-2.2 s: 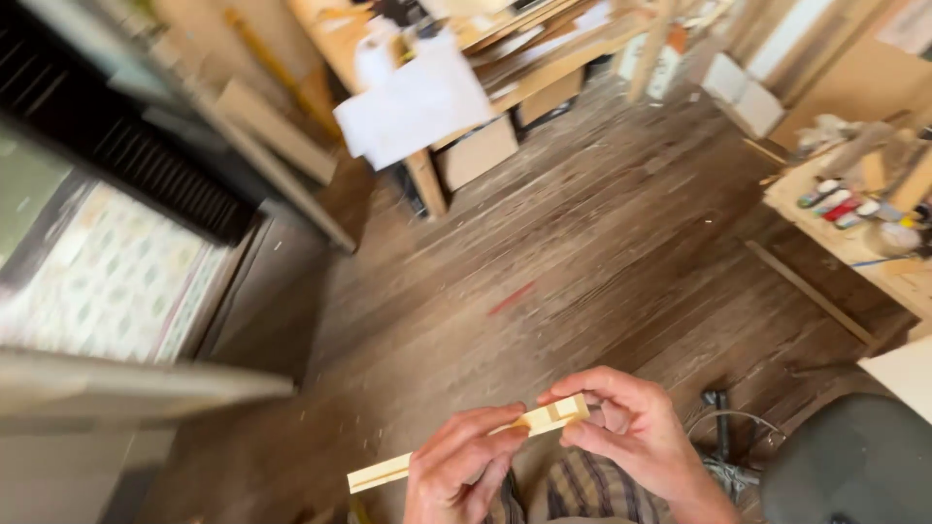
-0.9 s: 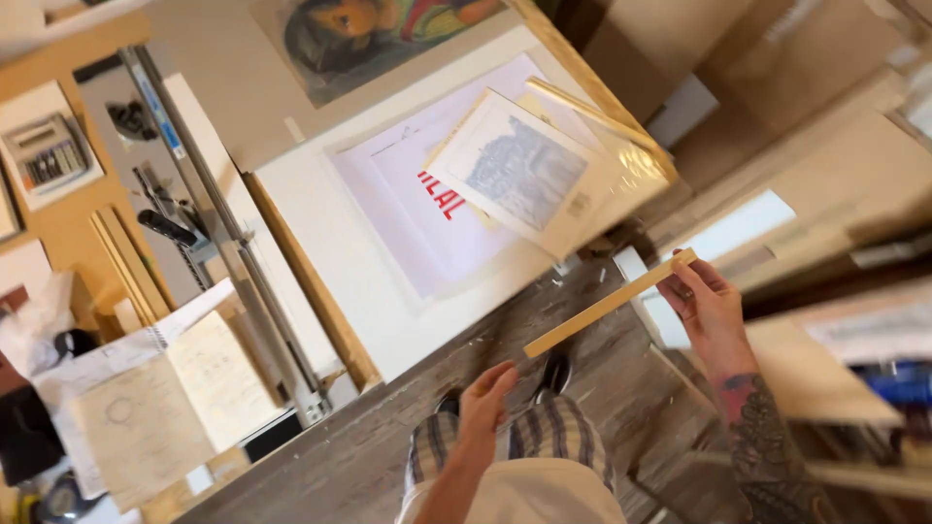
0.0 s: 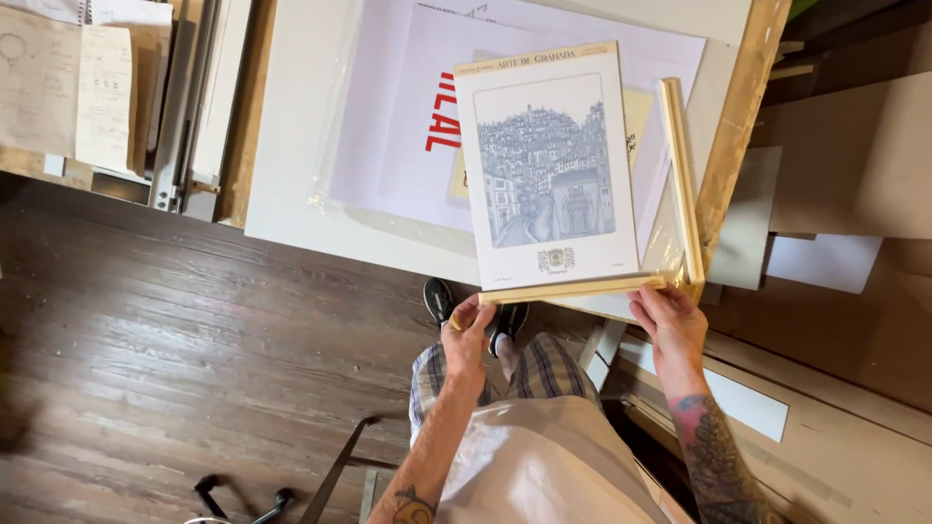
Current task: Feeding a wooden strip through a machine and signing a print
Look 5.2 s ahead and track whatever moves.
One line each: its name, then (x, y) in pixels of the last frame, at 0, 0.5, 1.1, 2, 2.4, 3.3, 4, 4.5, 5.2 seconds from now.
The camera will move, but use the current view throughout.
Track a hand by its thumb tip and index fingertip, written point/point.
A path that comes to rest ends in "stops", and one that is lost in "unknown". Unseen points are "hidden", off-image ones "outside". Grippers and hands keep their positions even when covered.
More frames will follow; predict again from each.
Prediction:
light wooden frame strip: (572, 290) (573, 284) (306, 355) outside outside outside outside outside outside
small wooden offcut: (456, 323) (459, 319) (237, 448) outside outside outside hidden hidden hidden
left hand: (493, 305)/(481, 298) (496, 298)/(482, 290) (253, 411)/(252, 390) outside outside outside outside outside outside
right hand: (640, 284)/(654, 281) (643, 280)/(670, 276) (333, 344)/(333, 307) outside outside outside outside outside outside

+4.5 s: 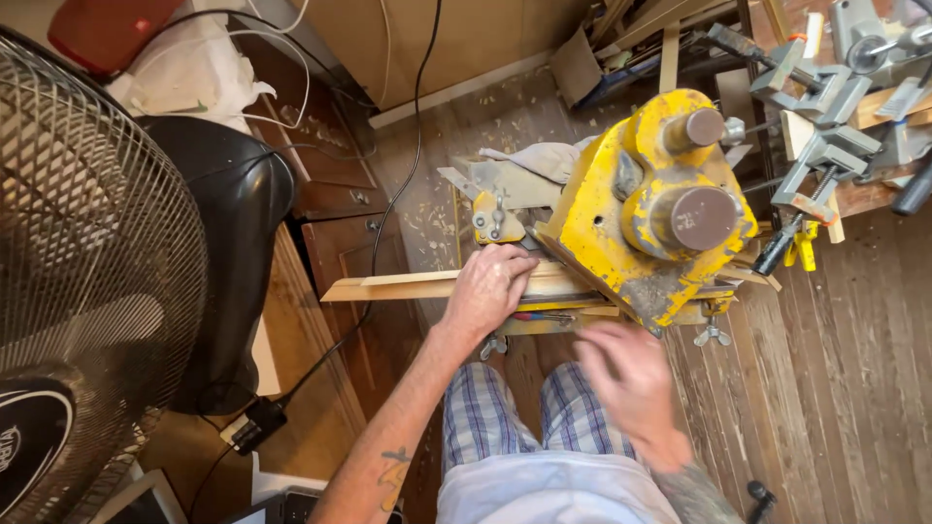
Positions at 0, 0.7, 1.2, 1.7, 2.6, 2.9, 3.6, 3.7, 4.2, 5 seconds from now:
right hand: (580, 341)/(578, 332) (710, 252)/(721, 240) (714, 261)/(722, 272) (735, 247)/(721, 269) (740, 241)/(725, 261) (739, 240)/(726, 262) (739, 246)/(730, 270) (739, 243)/(729, 268) (737, 238)/(716, 243) (735, 237)/(717, 238)

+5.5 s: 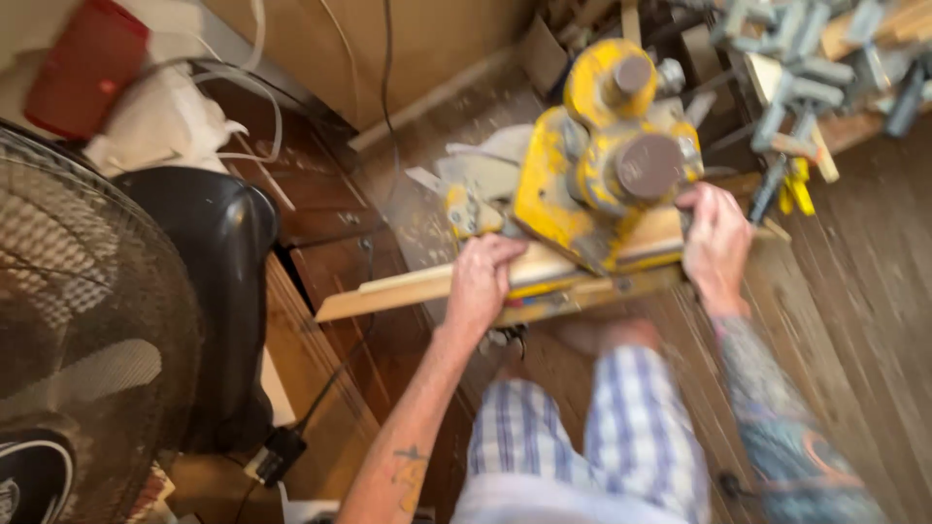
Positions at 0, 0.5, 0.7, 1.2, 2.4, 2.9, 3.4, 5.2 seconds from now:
light wooden frame strip: (444, 272) (444, 275) (443, 273) (419, 281) outside outside outside (854, 482)
left hand: (506, 257)/(528, 250) (506, 255)/(530, 252) (505, 258)/(529, 251) (485, 272)/(500, 265) outside outside outside (888, 507)/(843, 467)
right hand: (707, 191)/(681, 207) (710, 190)/(682, 206) (707, 192)/(679, 207) (704, 189)/(679, 206) outside outside outside (811, 455)/(789, 428)

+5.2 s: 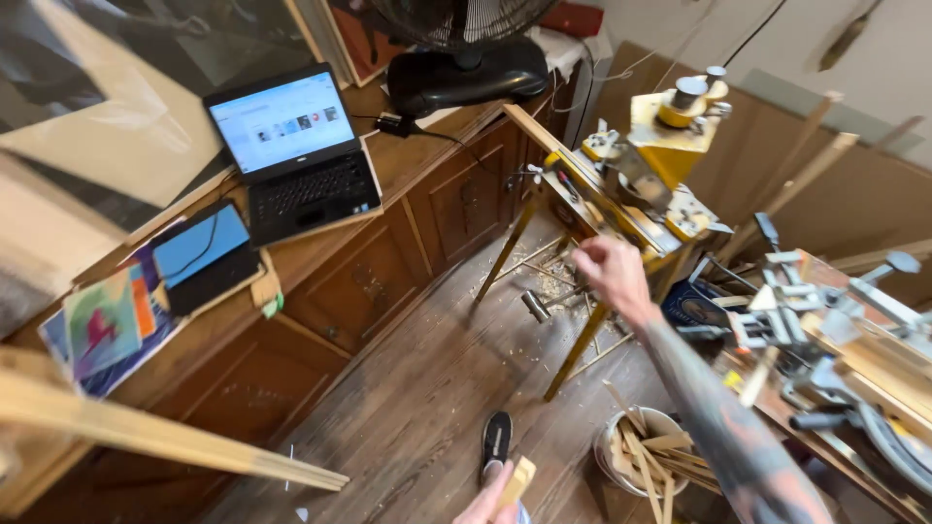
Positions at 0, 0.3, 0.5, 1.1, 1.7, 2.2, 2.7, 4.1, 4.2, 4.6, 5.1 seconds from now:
light wooden frame strip: (514, 485) (487, 385) (468, 313) outside hidden hidden hidden hidden hidden hidden hidden
red and blue pen: (569, 186) (569, 186) (564, 189) outside hidden hidden hidden hidden hidden hidden hidden
right hand: (572, 263)/(577, 262) (572, 194)/(582, 203) (565, 193)/(569, 209) outside unknown

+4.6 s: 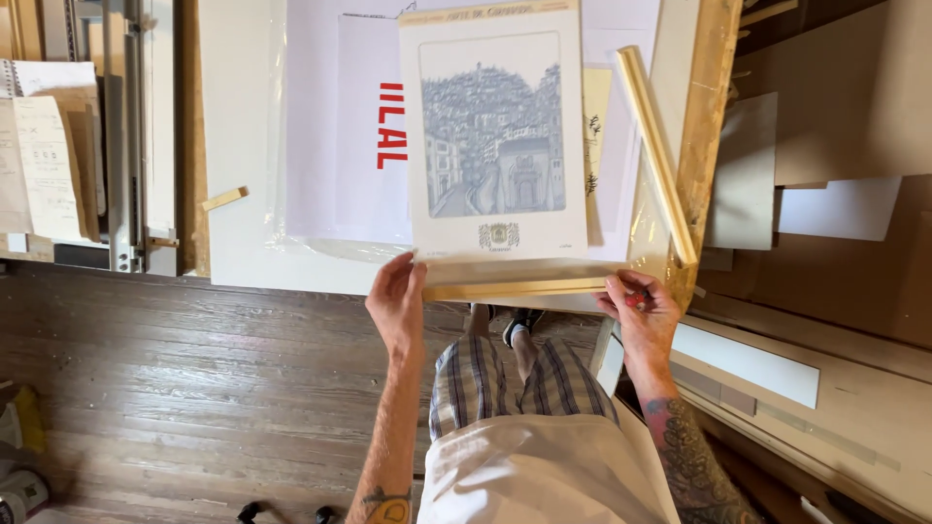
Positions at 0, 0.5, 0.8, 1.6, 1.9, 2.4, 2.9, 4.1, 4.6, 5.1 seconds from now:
light wooden frame strip: (517, 288) (497, 272) (485, 252) (479, 245) stops
red and blue pen: (638, 298) (609, 286) (596, 279) (597, 274) (586, 264) (603, 265) (603, 264) (603, 262) (605, 262) (604, 285)
Granada cityscape print: (494, 131) (489, 112) (489, 112) (489, 112) (490, 113) (494, 119) (494, 123) (492, 127) stops
left hand: (425, 266)/(410, 256) (421, 281)/(427, 265) (407, 258)/(419, 252) (406, 254)/(397, 216) (415, 256)/(397, 209) (410, 253)/(389, 207) (412, 251)/(390, 206) (410, 242)/(398, 218) (410, 240)/(400, 220) (507, 252)/(512, 241)
right hand: (609, 277)/(619, 273) (580, 268)/(591, 261) (561, 272)/(569, 259) (564, 262)/(571, 259) (562, 258)/(566, 249) (561, 264)/(576, 257) (560, 257)/(575, 254) (570, 251)/(578, 255) (570, 248)/(582, 253) (573, 266)/(582, 269)

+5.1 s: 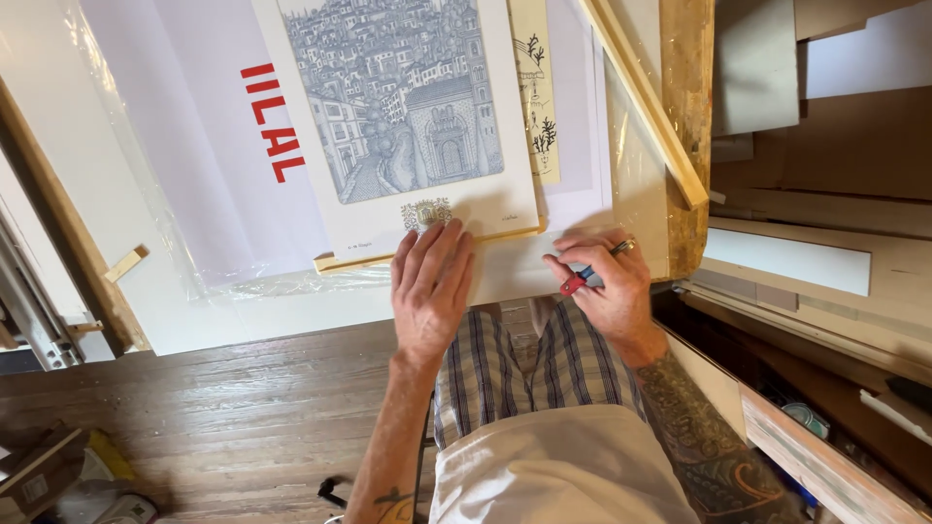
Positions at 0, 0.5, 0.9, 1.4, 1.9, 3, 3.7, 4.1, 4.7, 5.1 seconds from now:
red and blue pen: (588, 272) (577, 273) (580, 264) (579, 251) stops
right hand: (548, 254)/(557, 258) (544, 251)/(546, 256) (549, 245)/(549, 250) (540, 229)/(545, 241) (531, 229)/(536, 237) (545, 224)/(556, 245) stops

